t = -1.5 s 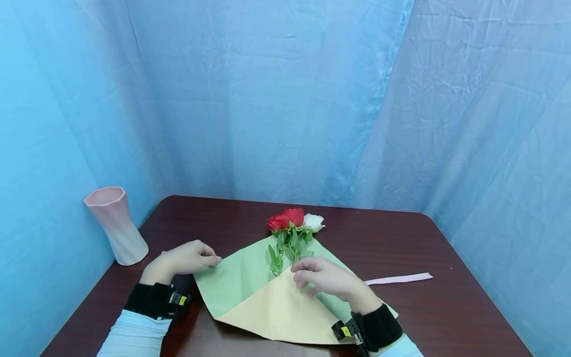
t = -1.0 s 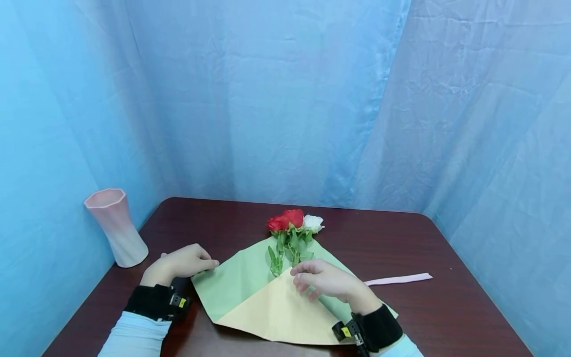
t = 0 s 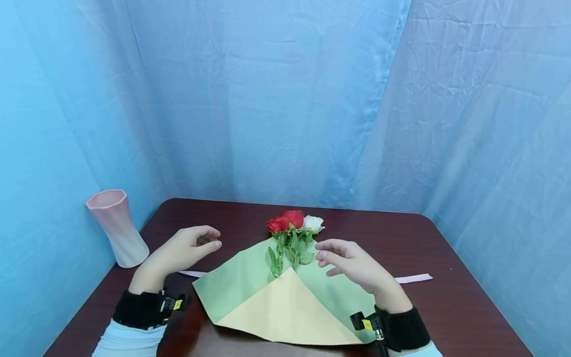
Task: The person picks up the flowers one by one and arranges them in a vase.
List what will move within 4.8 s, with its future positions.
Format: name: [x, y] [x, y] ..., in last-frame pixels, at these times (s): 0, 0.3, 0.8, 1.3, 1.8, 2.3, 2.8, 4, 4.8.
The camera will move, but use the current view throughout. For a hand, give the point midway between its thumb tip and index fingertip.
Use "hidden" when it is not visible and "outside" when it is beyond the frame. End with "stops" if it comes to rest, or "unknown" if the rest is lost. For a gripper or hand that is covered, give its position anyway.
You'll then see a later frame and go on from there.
left hand: [222, 240] [232, 244] [247, 257] [257, 272] [257, 282] [259, 289] [260, 293] [268, 286] [258, 310]
right hand: [319, 251] [325, 248] [323, 256] [321, 275] [322, 295] [321, 305] [321, 306] [324, 299] [324, 313]

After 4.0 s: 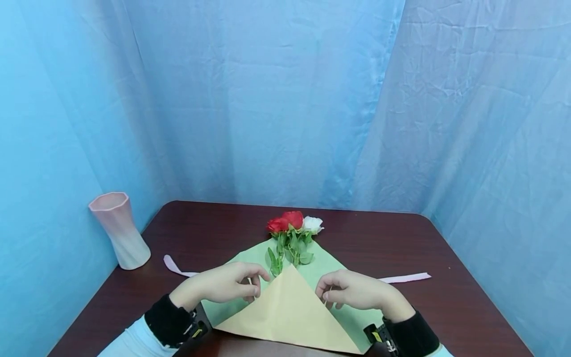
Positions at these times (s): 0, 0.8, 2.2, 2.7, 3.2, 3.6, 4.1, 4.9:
left hand: [268, 285] [258, 309] [256, 313] [256, 314] [257, 313] [256, 311] [256, 308] [259, 299]
right hand: [323, 297] [323, 311] [320, 319] [321, 319] [320, 318] [320, 317] [320, 314] [319, 302]

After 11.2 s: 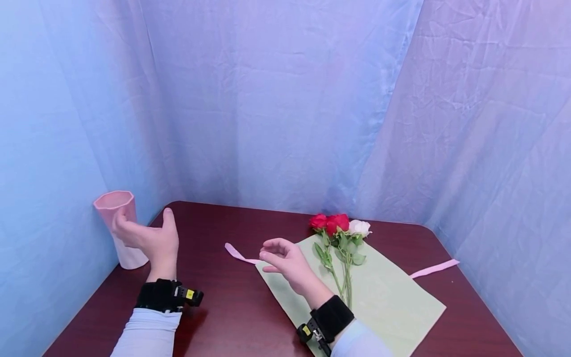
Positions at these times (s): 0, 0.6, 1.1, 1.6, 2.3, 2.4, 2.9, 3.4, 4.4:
pink and white vase: [123, 231] [123, 231] [124, 230] [124, 228] [125, 228] [125, 228] [143, 223] [170, 220] [217, 227]
left hand: [146, 207] [125, 209] [121, 214] [122, 214] [124, 213] [125, 213] [142, 208] [169, 205] [217, 213]
right hand: [264, 251] [250, 251] [239, 250] [231, 247] [235, 247] [237, 247] [248, 243] [264, 237] [292, 242]

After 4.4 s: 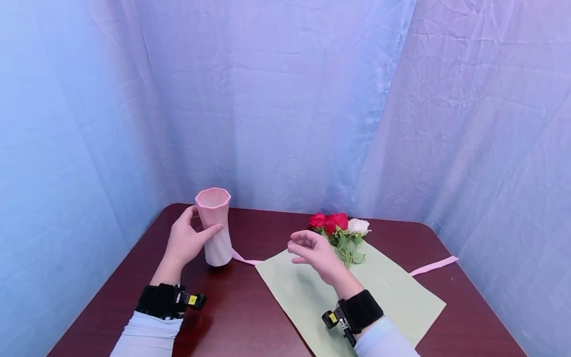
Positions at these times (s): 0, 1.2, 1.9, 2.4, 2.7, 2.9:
pink and white vase: [216, 228] [255, 258] [262, 266] stops
left hand: [216, 215] [257, 245] [265, 253] [261, 255] stops
right hand: [291, 242] [299, 260] [299, 264] [300, 262] [303, 259] [306, 257]

